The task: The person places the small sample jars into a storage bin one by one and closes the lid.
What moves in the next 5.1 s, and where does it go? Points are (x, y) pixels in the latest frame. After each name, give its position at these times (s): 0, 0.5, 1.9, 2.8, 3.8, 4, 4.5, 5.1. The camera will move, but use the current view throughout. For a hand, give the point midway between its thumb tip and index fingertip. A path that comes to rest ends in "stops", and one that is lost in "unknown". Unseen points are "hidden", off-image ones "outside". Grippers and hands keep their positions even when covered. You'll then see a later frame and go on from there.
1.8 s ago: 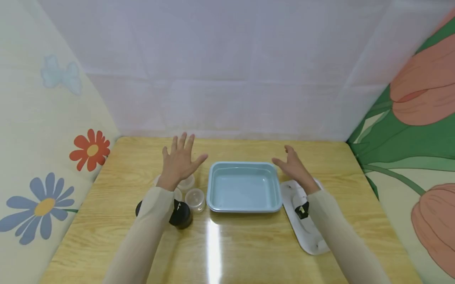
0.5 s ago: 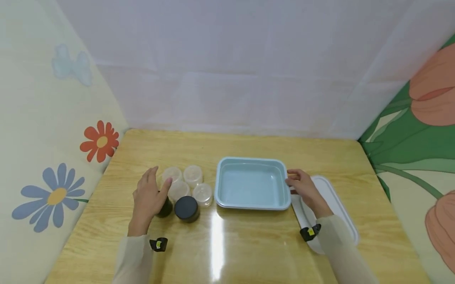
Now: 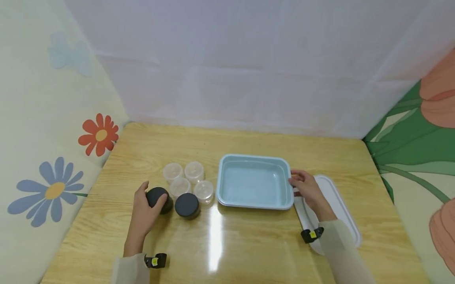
black round jar: (160, 200) (160, 200) (153, 193) (187, 170) (235, 168) (241, 167) (258, 168) (266, 173)
left hand: (148, 188) (149, 195) (139, 192) (174, 167) (227, 165) (233, 164) (250, 165) (259, 171)

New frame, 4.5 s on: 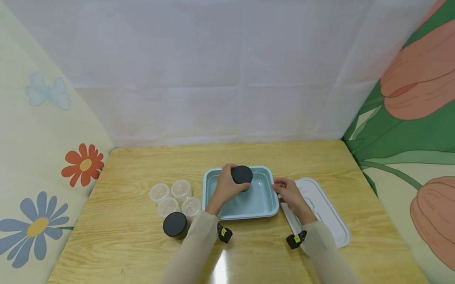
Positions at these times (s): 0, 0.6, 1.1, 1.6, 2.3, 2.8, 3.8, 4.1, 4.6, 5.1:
black round jar: (242, 177) (252, 181) (257, 180) stops
left hand: (236, 175) (246, 180) (250, 179) (249, 179) (234, 175) (222, 178) (172, 201) (161, 209) (164, 220) (168, 223)

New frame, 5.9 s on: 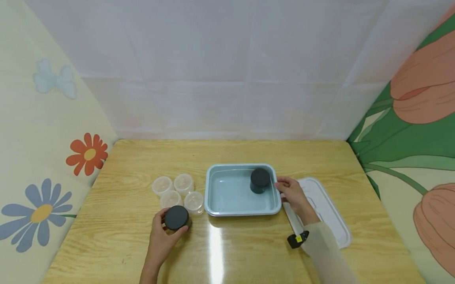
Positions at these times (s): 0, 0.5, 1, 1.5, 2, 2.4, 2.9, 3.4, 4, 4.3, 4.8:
black round jar: (177, 219) (175, 212) (174, 210) (179, 200) (193, 189) (205, 183) (227, 182) (243, 188) (249, 193) (252, 195) (256, 196)
left hand: (170, 218) (169, 212) (168, 207) (173, 198) (187, 188) (198, 181) (221, 180) (237, 187) (243, 194) (244, 197) (248, 197)

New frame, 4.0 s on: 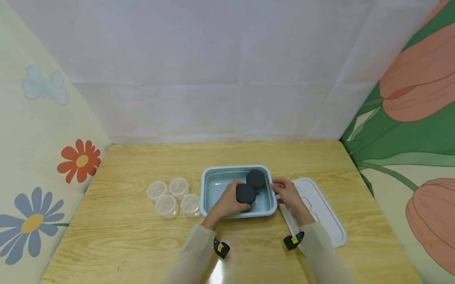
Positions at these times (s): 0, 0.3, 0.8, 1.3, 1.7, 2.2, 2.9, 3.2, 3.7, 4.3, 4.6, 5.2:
black round jar: (245, 195) (248, 197) (252, 198) (256, 197) (258, 198) stops
left hand: (239, 195) (241, 198) (244, 199) (247, 198) (249, 199) (245, 196) (234, 188) (224, 186) (202, 187) (182, 195) (181, 198) (183, 200)

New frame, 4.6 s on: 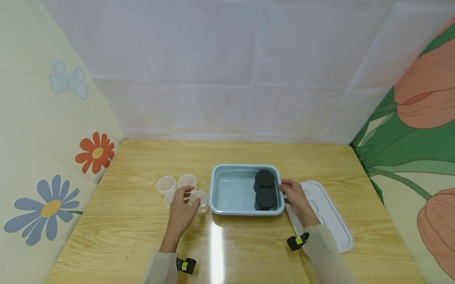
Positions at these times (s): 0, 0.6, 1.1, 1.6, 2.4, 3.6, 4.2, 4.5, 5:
small clear plastic jar: (200, 201) (200, 201) (200, 200) (200, 200) (198, 197) (206, 179) (222, 175) (230, 175) (241, 175)
left hand: (188, 194) (190, 196) (193, 198) (194, 199) (191, 197) (199, 179) (215, 174) (223, 175) (234, 175)

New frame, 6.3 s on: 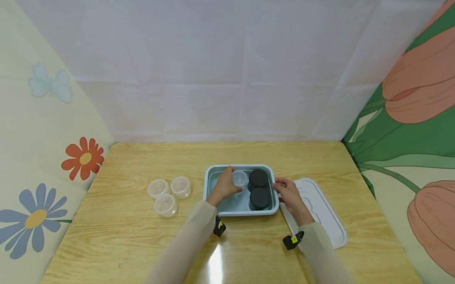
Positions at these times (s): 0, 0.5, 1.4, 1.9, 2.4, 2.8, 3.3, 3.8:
left hand: (232, 180) (233, 182) (230, 180) (222, 175) (213, 170) (197, 171) (181, 179) (167, 190)

